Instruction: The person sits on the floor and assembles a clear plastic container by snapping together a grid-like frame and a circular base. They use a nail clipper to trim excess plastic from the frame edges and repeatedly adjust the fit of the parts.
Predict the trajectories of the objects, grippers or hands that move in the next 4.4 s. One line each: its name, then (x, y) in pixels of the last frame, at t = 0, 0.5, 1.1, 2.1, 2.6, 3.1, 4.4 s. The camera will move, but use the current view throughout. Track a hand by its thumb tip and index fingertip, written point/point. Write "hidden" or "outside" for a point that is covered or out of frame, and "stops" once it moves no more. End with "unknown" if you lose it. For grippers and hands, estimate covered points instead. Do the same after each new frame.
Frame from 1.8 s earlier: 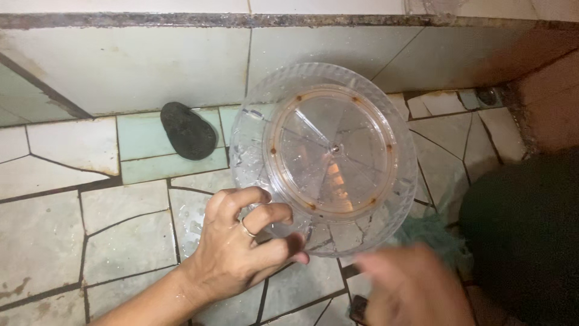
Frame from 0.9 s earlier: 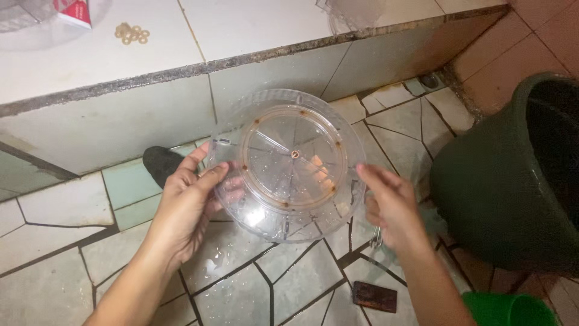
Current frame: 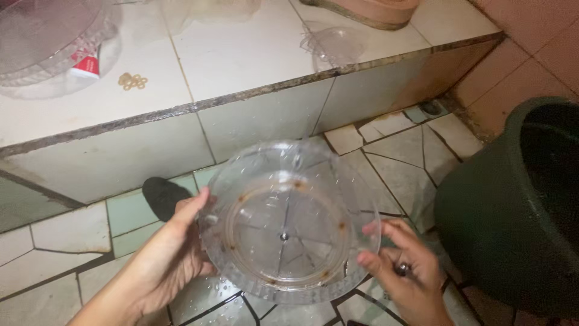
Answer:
clear plastic round base with divider frame: (289, 222) (297, 214) (268, 226) (270, 210) (268, 217) (262, 215) (228, 212)
metal nail clipper: (401, 269) hidden hidden hidden hidden hidden (280, 267)
left hand: (201, 190)/(221, 200) (226, 178)/(241, 190) (206, 196)/(221, 204) (220, 186)/(226, 183) (235, 193)/(227, 175) (237, 176)/(225, 168) (320, 262)/(302, 244)
right hand: (361, 254)/(367, 232) (327, 294)/(342, 271) (283, 299)/(298, 278) (264, 284)/(278, 262) (242, 295)/(258, 252) (246, 283)/(259, 234) (321, 260)/(319, 249)

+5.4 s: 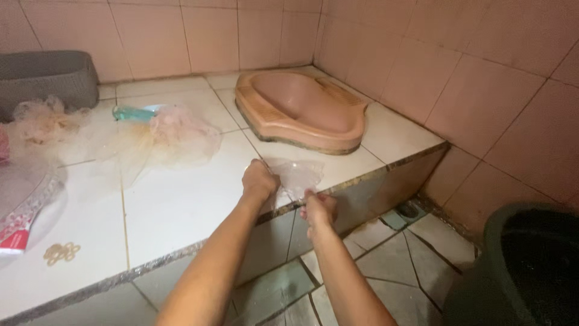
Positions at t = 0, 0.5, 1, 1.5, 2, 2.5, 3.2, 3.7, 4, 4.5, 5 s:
clear plastic wedge tray: (297, 177) (301, 187) (303, 181) (157, 270) outside outside outside outside outside outside outside
left hand: (275, 177)/(261, 170) (275, 186)/(263, 189) (272, 185)/(272, 178) (118, 281)/(104, 263) outside outside outside outside outside outside outside
right hand: (308, 190)/(310, 197) (309, 201)/(309, 203) (318, 194)/(324, 189) (198, 281)/(205, 271) outside outside outside outside outside outside outside

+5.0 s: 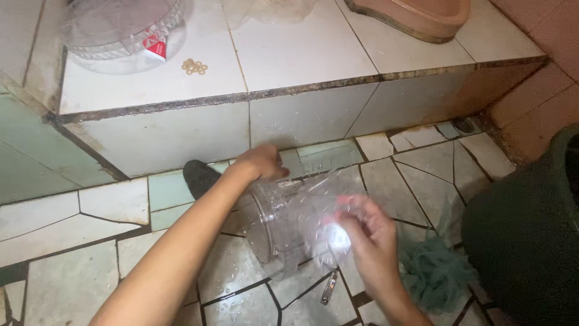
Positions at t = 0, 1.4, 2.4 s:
clear plastic round base with divider frame: (289, 216) (314, 218) (312, 225)
clear plastic wedge tray: (324, 226) (325, 219) (300, 218)
left hand: (285, 175)/(273, 173) (282, 202)/(280, 198) (273, 195)/(289, 196)
right hand: (340, 215)/(338, 199) (351, 229)/(349, 216) (332, 219)/(328, 195)

